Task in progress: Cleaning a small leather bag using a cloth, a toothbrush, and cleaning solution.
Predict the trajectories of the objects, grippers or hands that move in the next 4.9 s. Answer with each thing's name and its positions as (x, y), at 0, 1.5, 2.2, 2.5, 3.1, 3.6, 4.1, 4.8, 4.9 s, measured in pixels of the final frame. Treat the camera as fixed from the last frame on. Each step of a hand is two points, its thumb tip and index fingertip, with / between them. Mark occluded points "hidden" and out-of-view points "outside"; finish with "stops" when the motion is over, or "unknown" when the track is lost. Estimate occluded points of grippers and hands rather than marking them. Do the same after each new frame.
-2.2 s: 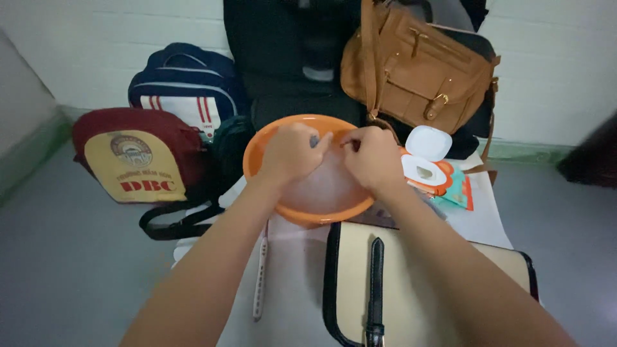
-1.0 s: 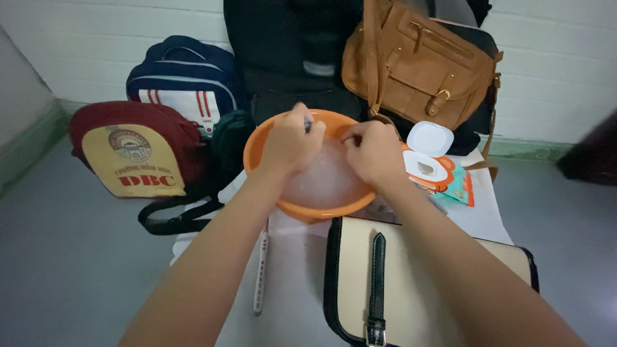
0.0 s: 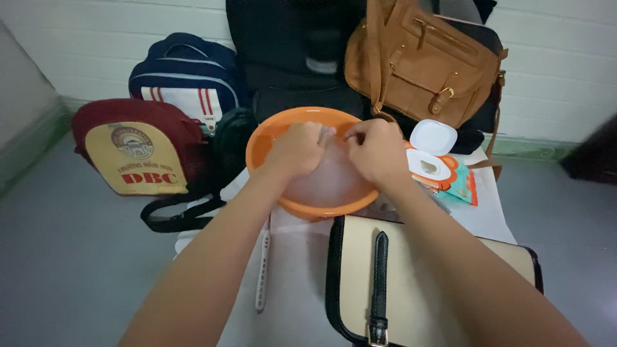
left hand: (329, 124)/(321, 148) (330, 115)/(316, 149) (329, 138)/(332, 138) (325, 119)/(324, 137) (326, 102)/(322, 133) (330, 104)/(317, 132) (347, 110)/(333, 137) (330, 149)/(338, 107) (334, 156)/(336, 123)
right hand: (357, 140)/(344, 138) (359, 140)/(347, 139) (357, 139)/(345, 137) (357, 140)/(346, 138) (359, 141)/(347, 138) (358, 139)/(346, 137) (358, 140)/(346, 137) (338, 135)/(334, 125) (348, 133)/(341, 124)

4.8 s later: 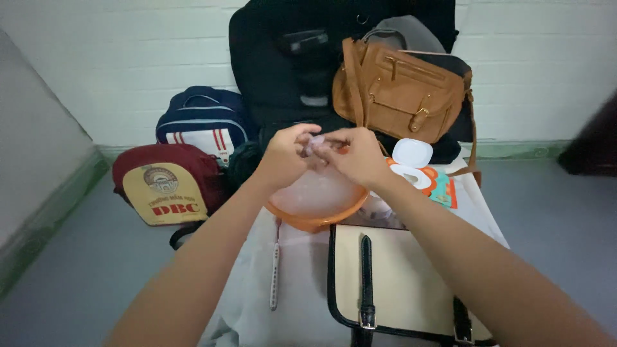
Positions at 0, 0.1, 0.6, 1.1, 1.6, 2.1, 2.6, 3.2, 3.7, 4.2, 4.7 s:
small purple-grey cloth: (313, 146) (313, 146) (330, 151) (369, 151) (396, 150) (431, 153) (446, 184) (446, 181) (454, 205) (458, 203) (474, 204)
left hand: (318, 165)/(322, 129) (321, 171)/(320, 143) (334, 181)/(331, 147) (357, 152)/(349, 149) (360, 119)/(361, 121) (403, 121)/(401, 125) (475, 142)/(457, 157) (492, 167)/(483, 157) (480, 197)/(436, 163) (466, 216)/(472, 204) (329, 229)/(331, 216)
right hand: (322, 153)/(318, 145) (330, 150)/(324, 143) (354, 156)/(345, 145) (425, 123)/(414, 113) (488, 131)/(472, 133) (540, 133)/(520, 140) (483, 146)/(471, 159) (508, 184)/(519, 153) (503, 206)/(524, 153) (493, 222)/(491, 204) (494, 223)/(487, 207)

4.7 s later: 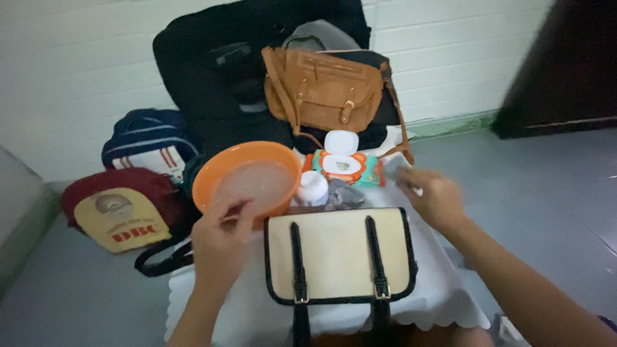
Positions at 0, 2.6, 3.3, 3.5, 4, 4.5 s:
small purple-grey cloth: (397, 175) (386, 194) stops
purple and white toothbrush: hidden hidden (196, 250) (215, 242) (216, 243) (220, 245)
small clear spray bottle: hidden (505, 335) (504, 329) (456, 318) (475, 311) (422, 288)
right hand: (406, 187)/(398, 175) (492, 335)/(511, 333) (539, 295)/(518, 282) (468, 318)/(470, 268) (494, 313)/(462, 248) (397, 299)/(414, 248)

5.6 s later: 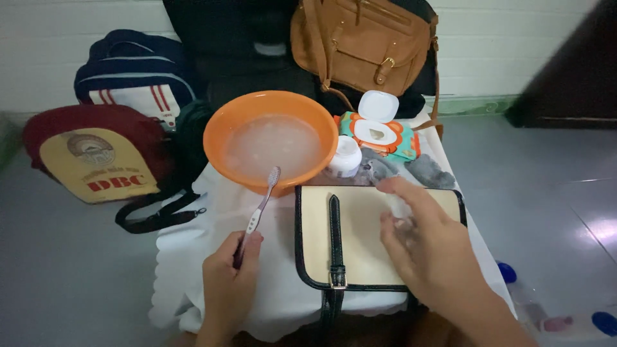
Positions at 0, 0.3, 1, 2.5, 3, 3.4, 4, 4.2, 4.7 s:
purple and white toothbrush: (256, 216) (257, 214) (255, 217) (265, 220) (321, 144) (273, 126) (300, 120) (318, 127) (353, 149)
small clear spray bottle: (405, 222) (427, 207) (494, 230) (510, 314) hidden hidden hidden hidden hidden
left hand: (258, 238)/(261, 243) (257, 237)/(262, 242) (256, 238)/(261, 245) (260, 244)/(263, 239) (301, 167)/(306, 149) (269, 133)/(262, 130) (302, 121)/(291, 120) (329, 132)/(312, 129) (344, 156)/(343, 152)
right hand: (388, 228)/(387, 188) (405, 217)/(415, 177) (471, 233)/(484, 200) (513, 312)/(510, 307) (514, 286)/(528, 273) (502, 286)/(522, 275) stops

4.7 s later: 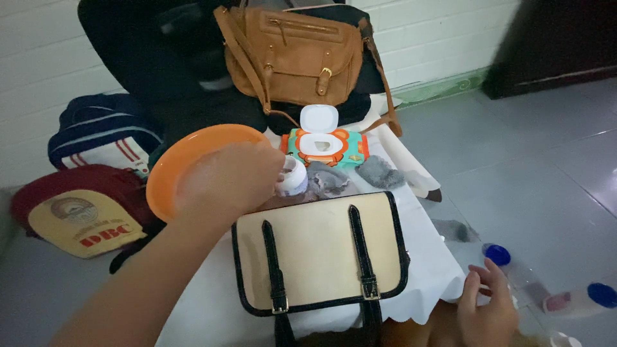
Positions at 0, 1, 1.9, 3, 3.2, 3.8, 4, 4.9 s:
purple and white toothbrush: (282, 171) (257, 160) (264, 166) (255, 259) (270, 283) (269, 274) (277, 293) (303, 319)
left hand: (272, 180)/(275, 175) (260, 159)/(251, 160) (265, 161)/(247, 179) (245, 280)/(245, 266) (246, 313)/(255, 285) (246, 326)/(272, 286) (244, 332)/(273, 294) (303, 343)/outside
right hand: (472, 280)/(487, 265) (472, 281)/(486, 264) (473, 280)/(487, 266) (474, 281)/(487, 267) (474, 282)/(488, 267) (471, 285)/(485, 269) (471, 286)/(484, 269) (390, 238)/(393, 201)

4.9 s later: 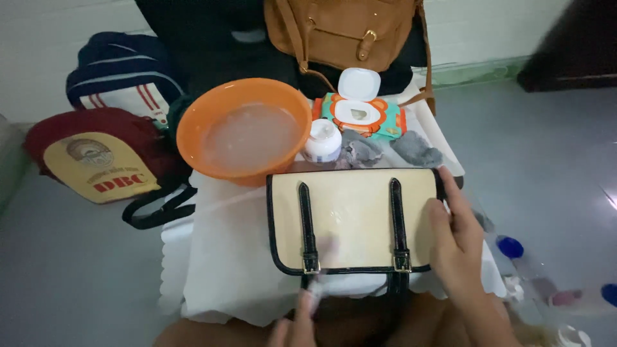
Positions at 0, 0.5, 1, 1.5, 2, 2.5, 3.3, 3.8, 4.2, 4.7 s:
purple and white toothbrush: (316, 284) (332, 282) (350, 280) (371, 278) (365, 277) (377, 257) (336, 277) (370, 231) (366, 268) (370, 243)

